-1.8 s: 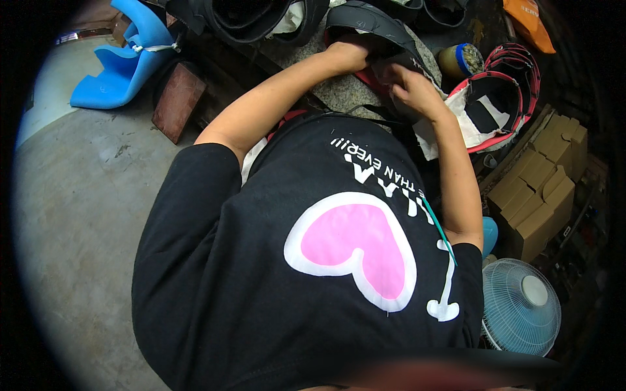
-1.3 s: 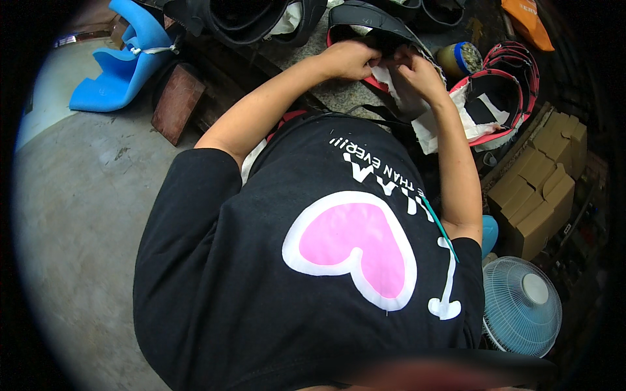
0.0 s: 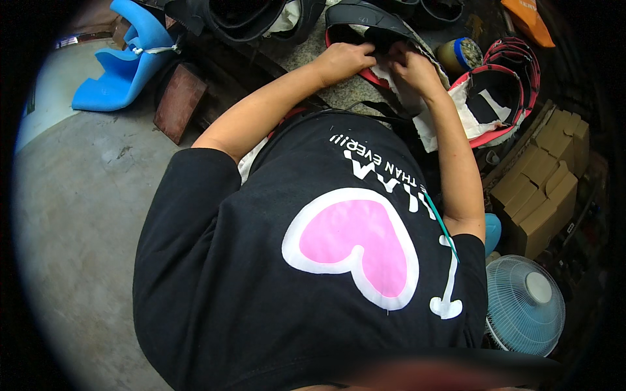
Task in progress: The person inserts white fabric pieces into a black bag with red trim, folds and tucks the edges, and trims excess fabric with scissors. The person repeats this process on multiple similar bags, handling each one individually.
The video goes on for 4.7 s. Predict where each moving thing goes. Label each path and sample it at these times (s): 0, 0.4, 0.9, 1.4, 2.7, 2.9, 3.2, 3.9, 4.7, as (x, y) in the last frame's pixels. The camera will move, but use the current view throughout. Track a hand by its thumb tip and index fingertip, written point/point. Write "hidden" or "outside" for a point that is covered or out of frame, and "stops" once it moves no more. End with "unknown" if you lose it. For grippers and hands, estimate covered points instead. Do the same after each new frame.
left hand: (361, 64)/(373, 61) (362, 66)/(366, 61) (371, 69)/(373, 64) (369, 82)/(365, 57) (376, 59)/(378, 50) (377, 60)/(378, 52) (380, 52)/(379, 39) (383, 51)/(380, 37) (381, 71)/(388, 61)
right hand: (391, 64)/(393, 51) (390, 62)/(390, 51) (389, 61)/(393, 50) (375, 82)/(386, 59) (386, 75)/(390, 56) (385, 77)/(390, 56) (392, 84)/(392, 56) (407, 74)/(388, 48) (418, 68)/(409, 49)

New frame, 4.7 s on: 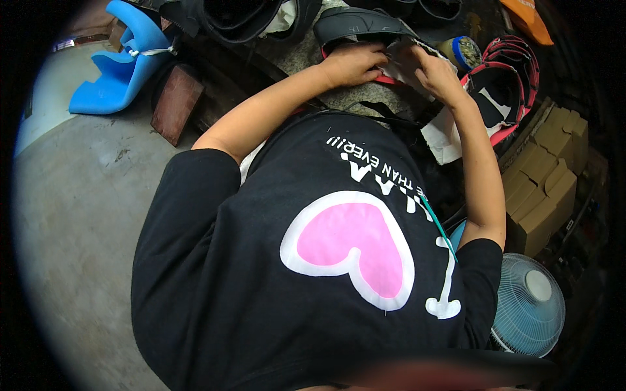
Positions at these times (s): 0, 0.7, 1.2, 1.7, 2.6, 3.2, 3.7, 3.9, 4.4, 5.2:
left hand: (379, 71)/(387, 61) (378, 71)/(381, 69) (373, 48)/(385, 38) (378, 66)/(372, 53) (374, 56)/(374, 52) (373, 56)/(375, 52) (375, 56)/(372, 52) (376, 55)/(372, 52) (371, 63)/(385, 52) (375, 77)/(383, 72)
right hand: (418, 68)/(408, 49) (404, 61)/(398, 47) (385, 60)/(392, 42) (390, 71)/(396, 56) (381, 89)/(370, 70) (372, 93)/(366, 69) (387, 73)/(392, 55) (383, 69)/(385, 42) (387, 80)/(389, 62) (394, 75)/(390, 66)

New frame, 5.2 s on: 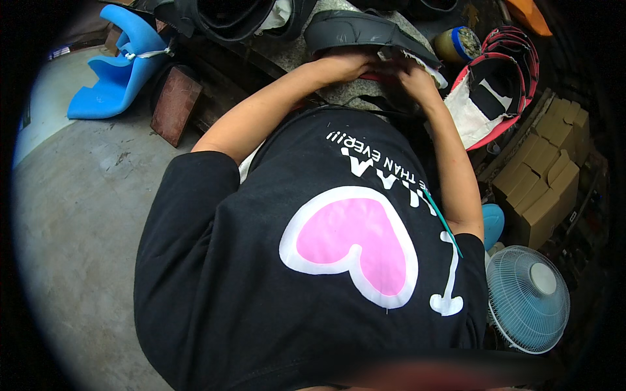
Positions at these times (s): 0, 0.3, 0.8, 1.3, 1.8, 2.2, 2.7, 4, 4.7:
black bag with red trim and white lining: (376, 47) (374, 48) (389, 36) (393, 36) (394, 38) (392, 43) (399, 41) (391, 37) (381, 22)
blue-handled scissors: hidden hidden hidden hidden hidden hidden hidden (517, 197) (414, 49)
left hand: (374, 70)/(382, 66) (369, 73)/(370, 66) (379, 41)/(387, 36) (378, 43)/(388, 37) (377, 44)/(389, 38) (382, 48)/(385, 40) (411, 49)/(414, 37) (386, 32)/(388, 21) (424, 41)/(438, 37)
right hand: (393, 68)/(389, 59) (389, 72)/(395, 62) (375, 56)/(383, 49) (381, 51)/(380, 55) (379, 62)/(380, 57) (384, 74)/(380, 66) (499, 147)/(508, 144) (516, 218)/(521, 220) (439, 86)/(439, 66)

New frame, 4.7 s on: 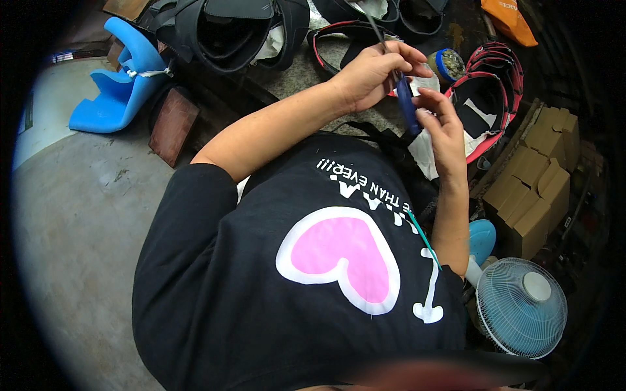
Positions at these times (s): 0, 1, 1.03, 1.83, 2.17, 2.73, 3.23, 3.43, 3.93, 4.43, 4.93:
black bag with red trim and white lining: (367, 51) (368, 79) (368, 79) (362, 77) (363, 77) (371, 68) (373, 64) (373, 64) (366, 70) (371, 66) (364, 66)
blue-handled scissors: (397, 76) (416, 107) (417, 108) (407, 120) (409, 110) (418, 99) (409, 88) (409, 92) (406, 100) (471, 79) (462, 79)
left hand: (407, 68)/(421, 62) (354, 96)/(362, 77) (355, 98)/(362, 78) (361, 82)/(357, 72) (360, 95)/(355, 82) (357, 77)/(355, 73) (357, 73)/(353, 70) (358, 74)/(354, 72) (353, 74)/(349, 73) (358, 73)/(355, 71) (355, 76)/(351, 74)
right hand: (422, 110)/(422, 91) (417, 127)/(433, 119) (416, 129)/(432, 120) (406, 136)/(428, 128) (416, 122)/(429, 113) (435, 110)/(439, 94) (423, 98)/(428, 83) (418, 100)/(428, 88) (415, 110)/(427, 103) (466, 98)/(481, 100) (393, 80)/(397, 69)

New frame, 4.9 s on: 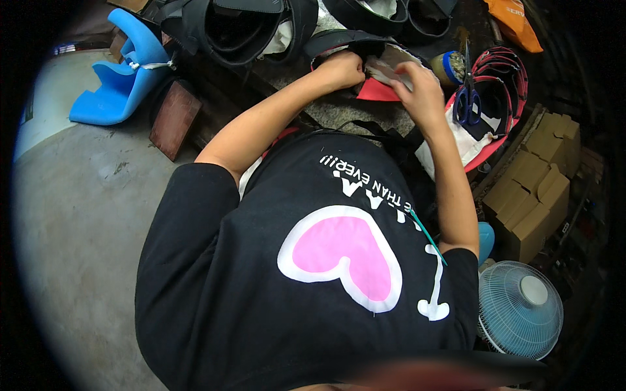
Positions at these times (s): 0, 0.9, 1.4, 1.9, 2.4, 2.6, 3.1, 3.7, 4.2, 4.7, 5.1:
black bag with red trim and white lining: (370, 65) (377, 66) (377, 63) (370, 74) (371, 77) (370, 76) (370, 77) (383, 60) (384, 62) (383, 72) (380, 81)
blue-handled scissors: (468, 82) (468, 82) (468, 82) (468, 82) (468, 84) (468, 84) (469, 84) (444, 101) (401, 109) (391, 114) (399, 121)
left hand: (361, 75)/(356, 72) (363, 74)/(359, 70) (362, 69)/(359, 68) (364, 81)/(364, 76) (366, 94)/(376, 81) (362, 91)/(372, 84) (361, 85)/(363, 80) (380, 65)/(379, 59) (373, 72)/(373, 66) (374, 86)/(375, 82) (369, 93)/(372, 82)
right hand: (399, 80)/(404, 69) (377, 92)/(376, 62) (397, 95)/(385, 78) (407, 115)/(391, 97) (462, 108)/(474, 101) (461, 103)/(475, 100) (463, 109)/(478, 103) (436, 131)/(431, 122) (424, 105)/(394, 142) (400, 102)/(381, 137) (412, 111)/(393, 143)

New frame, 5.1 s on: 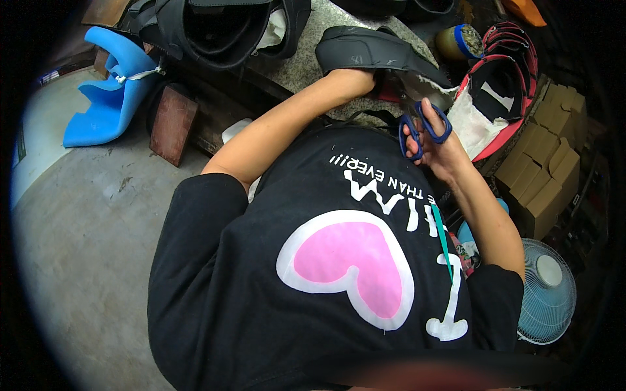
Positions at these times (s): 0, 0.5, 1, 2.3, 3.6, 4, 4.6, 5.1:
blue-handled scissors: (413, 108) (415, 109) (411, 110) (412, 118) (434, 101) (433, 105) (433, 98) (431, 92)
left hand: (375, 76)/(376, 64) (386, 68)/(379, 63) (396, 78)/(389, 81) (389, 88)/(387, 86) (388, 60)/(385, 58) (380, 61)/(383, 57) (385, 64)/(387, 62) (385, 63)/(385, 61)
right hand: (425, 97)/(407, 131) (435, 101)/(406, 138) (429, 101)/(400, 135) (422, 109)/(409, 141) (446, 114)/(460, 109) (445, 120)/(456, 112) (434, 109)/(457, 110) (438, 102)/(456, 91)

